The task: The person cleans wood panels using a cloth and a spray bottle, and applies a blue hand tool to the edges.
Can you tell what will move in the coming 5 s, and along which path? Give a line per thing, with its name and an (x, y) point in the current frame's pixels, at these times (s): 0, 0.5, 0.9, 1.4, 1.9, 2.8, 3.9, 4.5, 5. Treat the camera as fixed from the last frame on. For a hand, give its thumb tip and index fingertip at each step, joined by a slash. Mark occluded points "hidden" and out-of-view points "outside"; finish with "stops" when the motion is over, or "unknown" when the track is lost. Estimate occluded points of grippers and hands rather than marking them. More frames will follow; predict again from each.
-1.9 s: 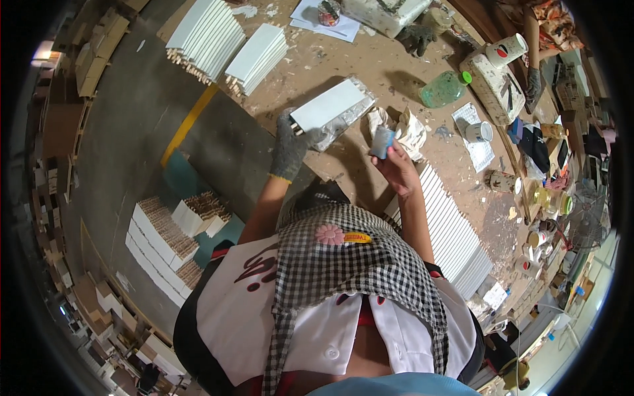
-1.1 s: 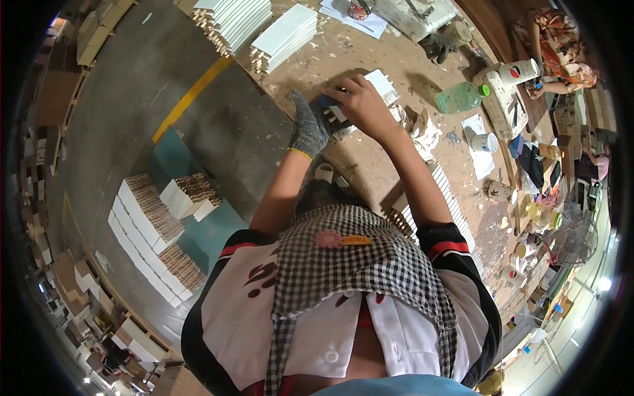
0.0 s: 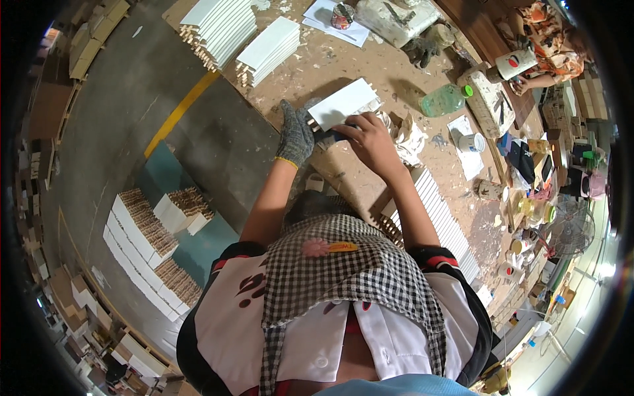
small blue hand tool: (338, 132) (348, 123) (423, 135) (473, 172) stops
crumpled white cloth: (407, 139) (407, 139) (407, 139) (407, 139) (399, 137) (367, 96) (330, 104) (379, 82) (349, 100)
white doweled wood panels: (342, 104) (341, 105) (339, 103) (328, 106) (340, 104) (343, 108) (345, 108) (344, 104) (336, 110)
left hand: (284, 99)/(321, 99) (298, 104)/(318, 104) (304, 105)/(312, 102) (294, 106)/(302, 103) (313, 132)/(302, 108) (331, 132)/(318, 106) (330, 122)/(297, 105) (326, 119)/(295, 103) (328, 119)/(322, 110)
right hand: (352, 138)/(338, 124) (349, 137)/(348, 116) (415, 144)/(424, 127) (441, 150)/(449, 147) (384, 127)/(387, 121) (356, 110)/(356, 96) (327, 105)/(328, 93) (358, 85)/(362, 77) (348, 99)/(350, 89)

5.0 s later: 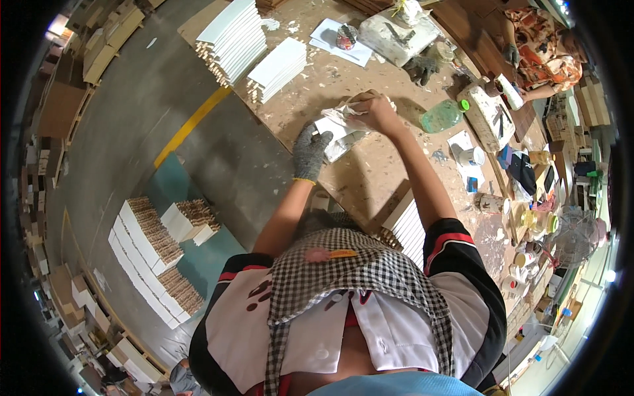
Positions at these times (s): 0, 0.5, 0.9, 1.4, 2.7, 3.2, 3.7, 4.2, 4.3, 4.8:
crumpled white cloth: (347, 116) (314, 120) (398, 110) (309, 140) (450, 97) (487, 137) (441, 96) (397, 98) (324, 117) (337, 126)
green plastic bottle: (443, 116) (443, 116) (443, 116) (443, 116) (438, 120) (455, 118) (428, 109) (439, 111) stops
white doweled wood panels: (338, 127) (357, 117) (350, 128) (346, 126) (348, 130) (348, 130) (348, 130) (345, 127) (355, 121) (367, 127)
left hand: (330, 136)/(325, 127) (324, 141)/(322, 133) (318, 145)/(324, 135) (314, 154)/(299, 132) (321, 127)/(313, 96) (294, 63)/(284, 36) (307, 84)/(292, 54) (323, 155)/(311, 126) (325, 157)/(316, 131) (335, 153)/(325, 141)
right hand: (350, 116)/(351, 107) (326, 130)/(323, 117) (413, 102)/(411, 111) (313, 163)/(307, 144) (440, 106)/(453, 101) (485, 135)/(488, 129) (440, 103)/(452, 96) (390, 103)/(403, 96) (328, 146)/(337, 123) (338, 135)/(343, 129)

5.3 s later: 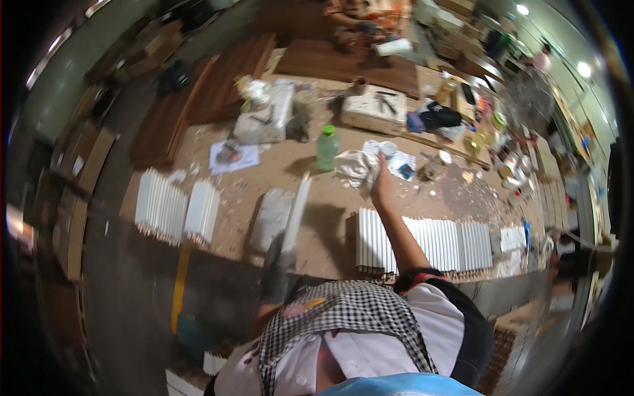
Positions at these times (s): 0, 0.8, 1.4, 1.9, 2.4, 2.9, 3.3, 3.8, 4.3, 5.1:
crumpled white cloth: (357, 167) (309, 260) (308, 245) (307, 260) (372, 269) (389, 263) (399, 284) (360, 268) (360, 266) (523, 222)
white doweled wood panels: (296, 215) (275, 253) (200, 195) (200, 200) (197, 208) stops
left hand: (290, 250)/(288, 240) (277, 238)/(286, 238) (216, 192)/(192, 188) (214, 196)/(189, 180) (357, 242)/(350, 236) (356, 246)/(343, 234) (357, 247)/(349, 236) (359, 248)/(348, 236) (360, 248)/(349, 235) (350, 241)/(352, 220)
right hand: (380, 157)/(365, 159) (315, 269)/(314, 259) (306, 243)/(312, 238) (306, 265)/(313, 255) (369, 275)/(377, 268) (389, 268)/(401, 259) (361, 276)/(363, 242) (360, 273)/(370, 247) (353, 274)/(370, 246) (515, 213)/(523, 212)

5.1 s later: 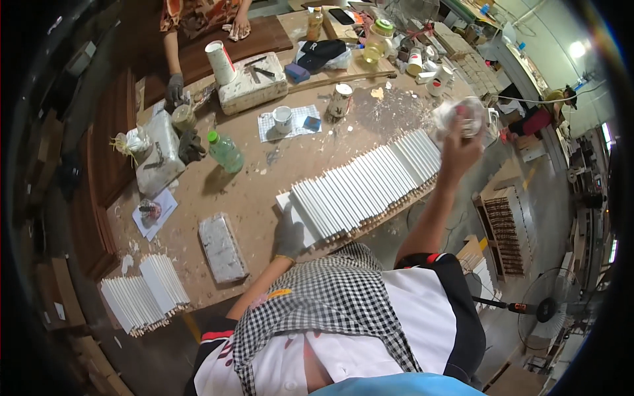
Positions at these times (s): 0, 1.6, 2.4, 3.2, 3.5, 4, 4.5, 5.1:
crumpled white cloth: (460, 119) (273, 157) (228, 228) (226, 217) (227, 251) (261, 150) (233, 188) (243, 188)
white doweled wood panels: (297, 218) (235, 232) (235, 245) (230, 248) (231, 232) (234, 240) stops
left hand: (299, 221)/(289, 200) (252, 245)/(222, 234) (241, 256)/(229, 248) (230, 256)/(224, 251) (244, 257)/(234, 253) (250, 262)/(236, 250) (260, 254)/(231, 249) (256, 257)/(229, 255)
right hand: (446, 115)/(454, 109) (279, 154)/(283, 150) (239, 240)/(227, 232) (235, 220)/(230, 214) (230, 255)/(225, 247) (264, 141)/(258, 143) (244, 197)/(246, 189) (243, 187)/(249, 182)

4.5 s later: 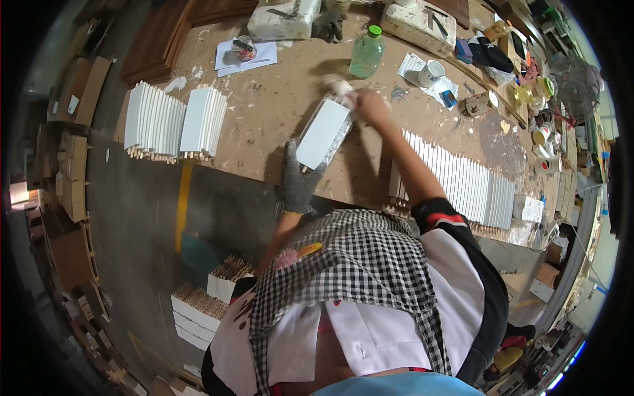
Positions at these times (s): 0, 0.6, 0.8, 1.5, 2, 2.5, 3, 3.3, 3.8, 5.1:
small blue hand tool: (448, 98) (448, 98) (448, 98) (448, 98) (448, 98) (448, 98) (448, 98) (448, 98) (442, 89) (345, 108)
crumpled white cloth: (340, 89) (343, 96) (365, 75) (342, 82) (304, 135) (371, 56) (303, 129) (367, 118) (387, 124) (387, 124)
white doweled wood panels: (322, 134) (317, 134) (315, 129) (312, 139) (333, 152) (272, 113) (263, 110) (268, 124) (307, 108) (310, 106)
left hand: (324, 165)/(299, 140) (316, 164)/(290, 144) (311, 157)/(290, 140) (283, 153)/(305, 150) (308, 173)/(313, 158) (267, 140)/(294, 123) (276, 130)/(288, 121) (280, 131)/(280, 125) (316, 109)/(313, 110) (316, 109)/(316, 111)
right hand: (345, 104)/(349, 99) (349, 95)/(355, 96) (390, 71)/(382, 84) (343, 85)/(351, 91) (307, 145)/(318, 136) (388, 46)/(380, 53) (305, 138)/(306, 127) (372, 113)/(379, 105) (436, 95)/(442, 83) (356, 122)/(349, 101)

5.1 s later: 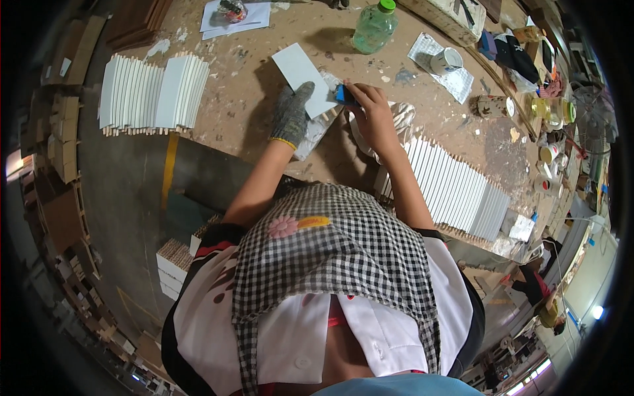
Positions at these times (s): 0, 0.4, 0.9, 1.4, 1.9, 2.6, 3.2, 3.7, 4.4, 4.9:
small blue hand tool: (344, 95) (343, 102) (358, 95) (434, 75) (401, 68) (455, 86) stops
crumpled white cloth: (394, 124) (394, 124) (394, 124) (394, 124) (394, 124) (394, 124) (372, 99) (358, 72) (324, 171) (331, 82)
white doweled wood panels: (305, 80) (305, 80) (305, 81) (310, 87) (345, 108) (314, 103) (311, 106) (308, 109) (314, 107) (349, 76)
left hand: (311, 85)/(312, 85) (314, 87)/(313, 85) (312, 87)/(312, 83) (316, 97)/(314, 91) (347, 119)/(345, 97) (308, 118)/(314, 98) (315, 138)/(287, 106) (304, 144)/(273, 113) (293, 152)/(281, 125) (304, 138)/(286, 116)
right hand: (355, 109)/(351, 84) (355, 113)/(347, 93) (364, 110)/(358, 87) (425, 88)/(434, 68) (397, 86)/(398, 66) (449, 86)/(460, 86) (365, 108)/(367, 90) (365, 65)/(373, 60) (324, 145)/(314, 123) (323, 96)/(327, 77)

